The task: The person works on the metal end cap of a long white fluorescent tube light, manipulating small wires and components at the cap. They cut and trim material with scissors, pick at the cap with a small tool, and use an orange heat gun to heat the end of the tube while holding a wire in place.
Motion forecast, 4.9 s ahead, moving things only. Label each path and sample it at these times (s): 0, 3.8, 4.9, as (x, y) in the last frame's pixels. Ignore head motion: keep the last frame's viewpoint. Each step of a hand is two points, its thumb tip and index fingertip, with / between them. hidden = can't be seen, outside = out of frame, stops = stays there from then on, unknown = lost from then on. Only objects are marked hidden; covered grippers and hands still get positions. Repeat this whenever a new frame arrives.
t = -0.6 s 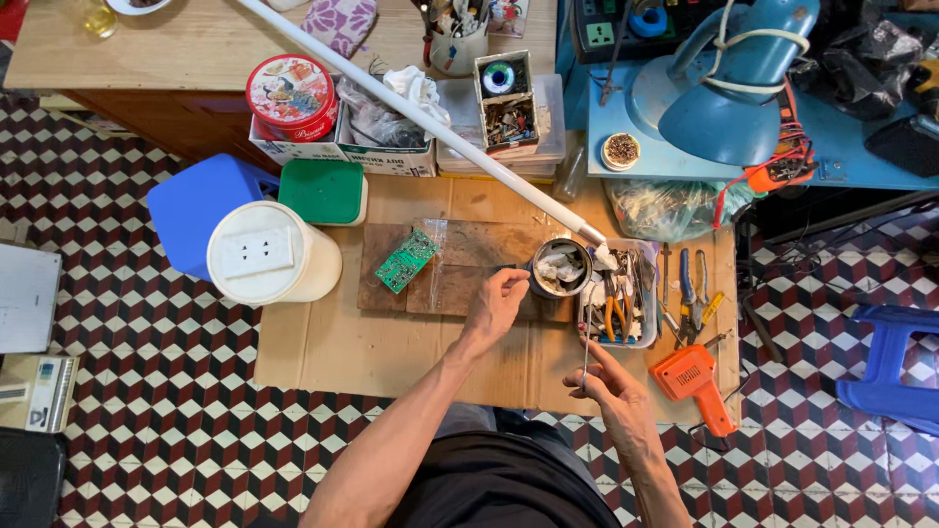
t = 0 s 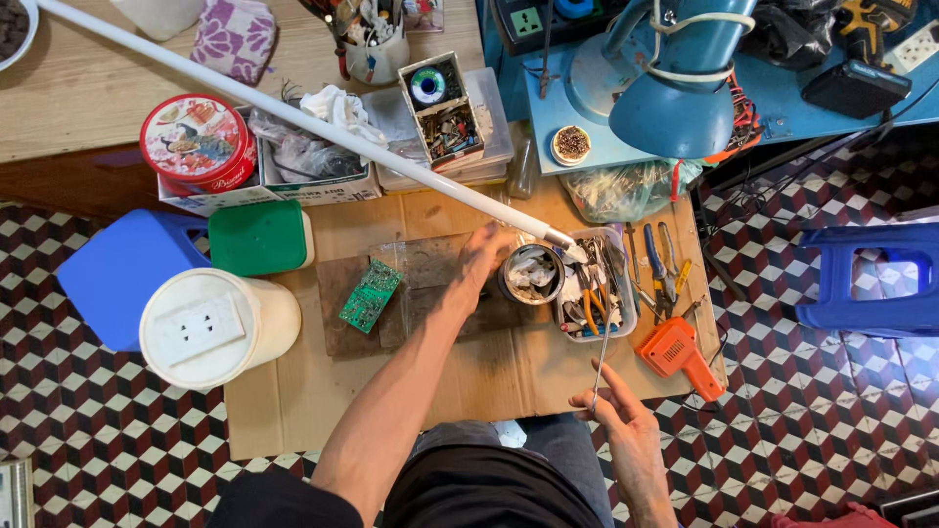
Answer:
long white tube light: (308, 122) (310, 105) (382, 154)
metal forceps: (600, 367) (553, 295) (547, 299)
round tin can with scraps: (531, 276) (531, 276) (503, 243)
left hand: (518, 230)/(504, 220) (438, 139)/(434, 136) (486, 246)/(479, 241)
right hand: (591, 397)/(597, 365) (550, 298)/(549, 277) (548, 321)/(550, 299)

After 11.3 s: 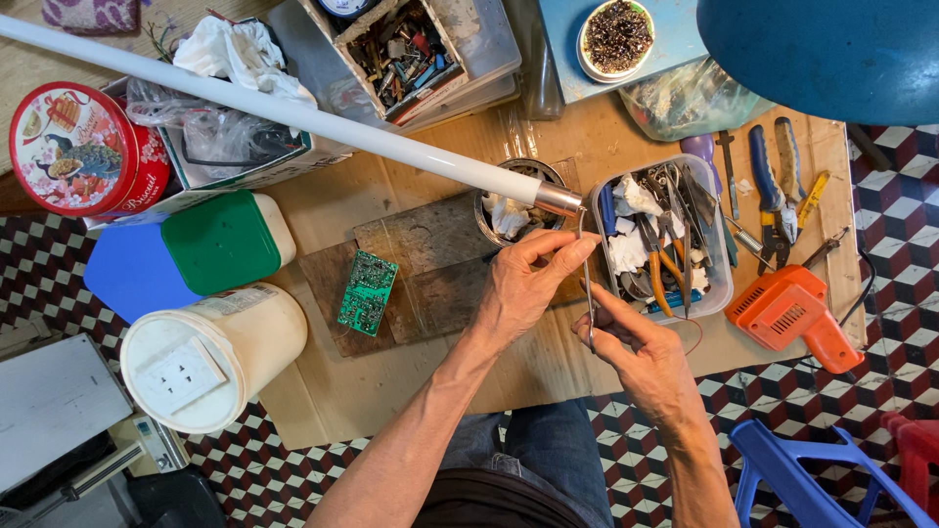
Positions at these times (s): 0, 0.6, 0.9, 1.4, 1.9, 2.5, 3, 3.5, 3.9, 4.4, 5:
metal forceps: (588, 283) (587, 283) (587, 286) (616, 365) (596, 363) (584, 331) (557, 316) (452, 316) (469, 284) (254, 36) outside
orange soldering gun: (785, 309) (785, 309) (785, 309) (785, 309) (781, 294) (783, 256) (798, 72) (742, 80) (745, 104) (732, 112) (735, 122)
left hand: (584, 248)/(585, 246) (585, 248)/(586, 243) (582, 260)/(582, 254) (627, 378)/(643, 381) (614, 367)/(626, 356) (600, 339)/(628, 339) (571, 326)/(595, 319) (465, 320)/(476, 304) (478, 286)/(489, 270) (283, 22)/(293, 23) outside
right hand: (589, 335)/(595, 290) (589, 334)/(594, 289) (579, 341)/(586, 293) (608, 426)/(614, 381) (830, 362)/(892, 324) (863, 315)/(885, 266) (742, 154)/(798, 98) (689, 140)/(720, 86) (698, 153)/(748, 91) (689, 154)/(757, 93) (695, 164)/(728, 119)

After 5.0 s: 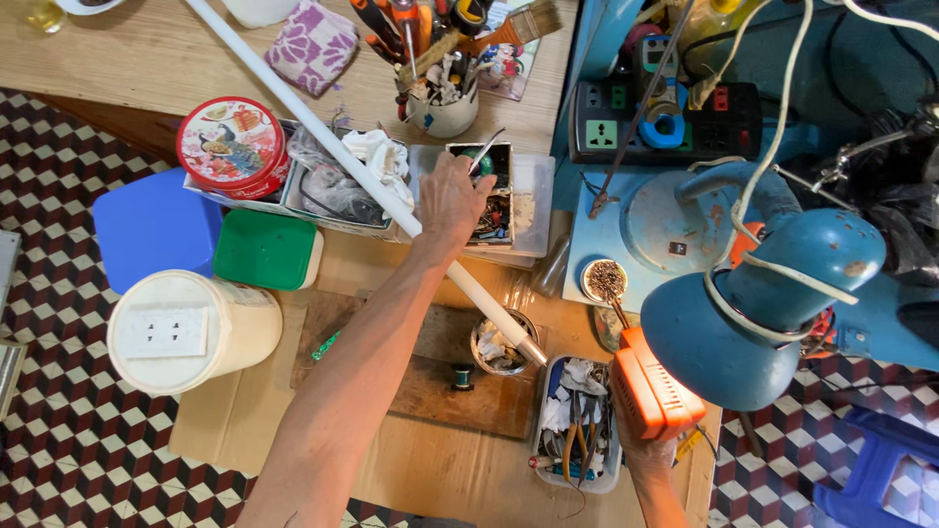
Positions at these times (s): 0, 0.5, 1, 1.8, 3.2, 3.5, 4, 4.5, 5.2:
metal forceps: (472, 167) (472, 163) (457, 172) (556, 443) (501, 472) (436, 494) (388, 358) (443, 370) (493, 378)
orange soldering gun: (656, 386) (668, 396) (649, 439) (610, 441) stops
blue solder spool: (478, 164) (482, 163) (491, 169) (598, 426) (537, 425) (478, 487) (419, 357) (434, 357) (434, 357)
left hand: (496, 176)/(472, 167) (495, 171)/(475, 176) (488, 177)/(480, 172) (597, 465)/(593, 445) (511, 442)/(519, 448) (469, 513)/(460, 499) (413, 342)/(407, 367) (463, 383)/(474, 376) (510, 398)/(511, 396)
right hand: (623, 399)/(649, 384) (626, 398)/(647, 382) (646, 457)/(667, 434) (650, 470)/(638, 442) (697, 507)/(688, 490) (707, 483)/(699, 467) (519, 475)/(518, 459) (525, 419)/(529, 408) (534, 408)/(526, 400)

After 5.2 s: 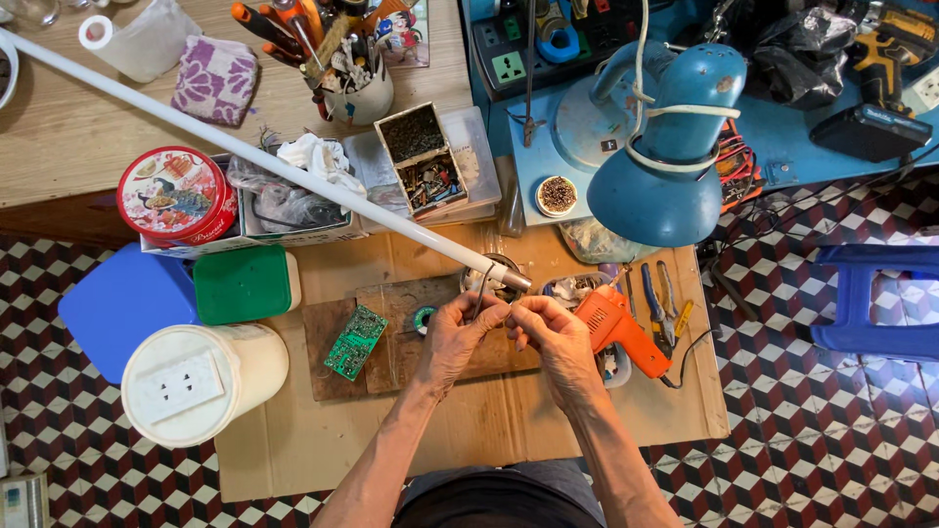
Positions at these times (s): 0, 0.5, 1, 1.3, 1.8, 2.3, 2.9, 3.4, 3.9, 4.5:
metal forceps: (478, 301) (477, 278) (484, 247) (491, 253) (487, 268) (490, 271) (488, 270) (487, 269) (488, 271) (445, 385)
orange soldering gun: (606, 318) (606, 318) (591, 312) (641, 340) (642, 327) (642, 326) (642, 325) (642, 323) (641, 326) (621, 263)
left hand: (498, 311)/(500, 311) (507, 278)/(510, 277) (514, 242)/(513, 244) (526, 251)/(524, 252) (525, 272)/(523, 272) (528, 274)/(526, 274) (527, 272)/(525, 272) (526, 270)/(523, 270) (526, 272)/(525, 273) (440, 357)/(452, 350)
right hand: (522, 311)/(513, 309) (614, 307)/(616, 303) (612, 343)/(624, 300) (602, 356)/(607, 342) (589, 340)/(595, 327) (588, 338)/(594, 331) (588, 338)/(595, 327) (588, 336)/(594, 327) (588, 339)/(594, 329) (573, 272)/(580, 268)

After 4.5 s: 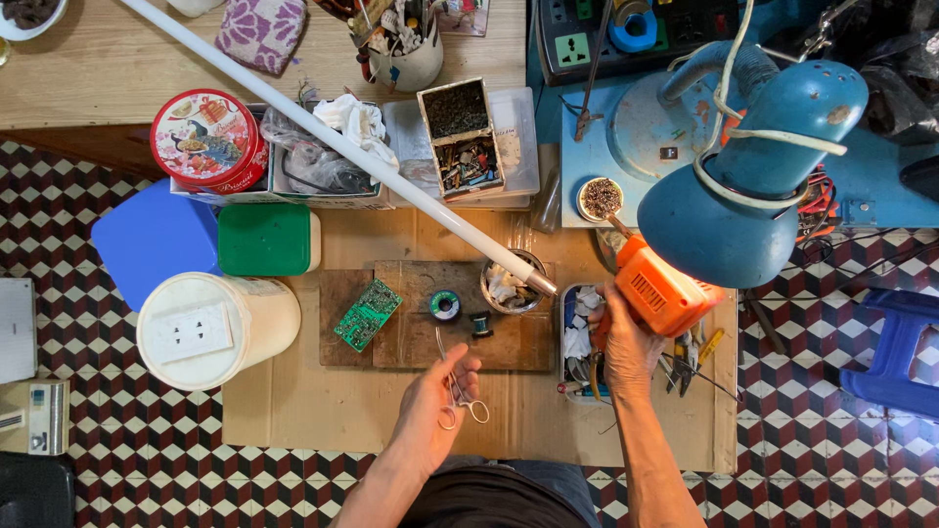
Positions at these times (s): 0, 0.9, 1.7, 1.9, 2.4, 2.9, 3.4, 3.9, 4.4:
metal forceps: (453, 381) (585, 273) (546, 324) (536, 334) (540, 328) (534, 332) (526, 348) (539, 352) (539, 353)
orange soldering gun: (663, 287) (739, 388) (722, 409) (692, 414) (667, 426) (662, 426) (663, 427) (661, 420) (659, 420)
left hand: (452, 352)/(465, 346) (583, 281)/(585, 269) (545, 331)/(552, 324) (539, 336)/(544, 324) (536, 338)/(545, 331) (531, 336)/(543, 331) (535, 332)/(542, 325) (543, 334)/(551, 324) (542, 337)/(550, 326)
right hand: (607, 287)/(615, 283) (652, 378)/(654, 364) (641, 407)/(637, 387) (625, 406)/(622, 398) (602, 414)/(600, 408) (595, 412)/(591, 405) (596, 414)/(596, 405) (595, 404)/(594, 399) (594, 404)/(594, 397)

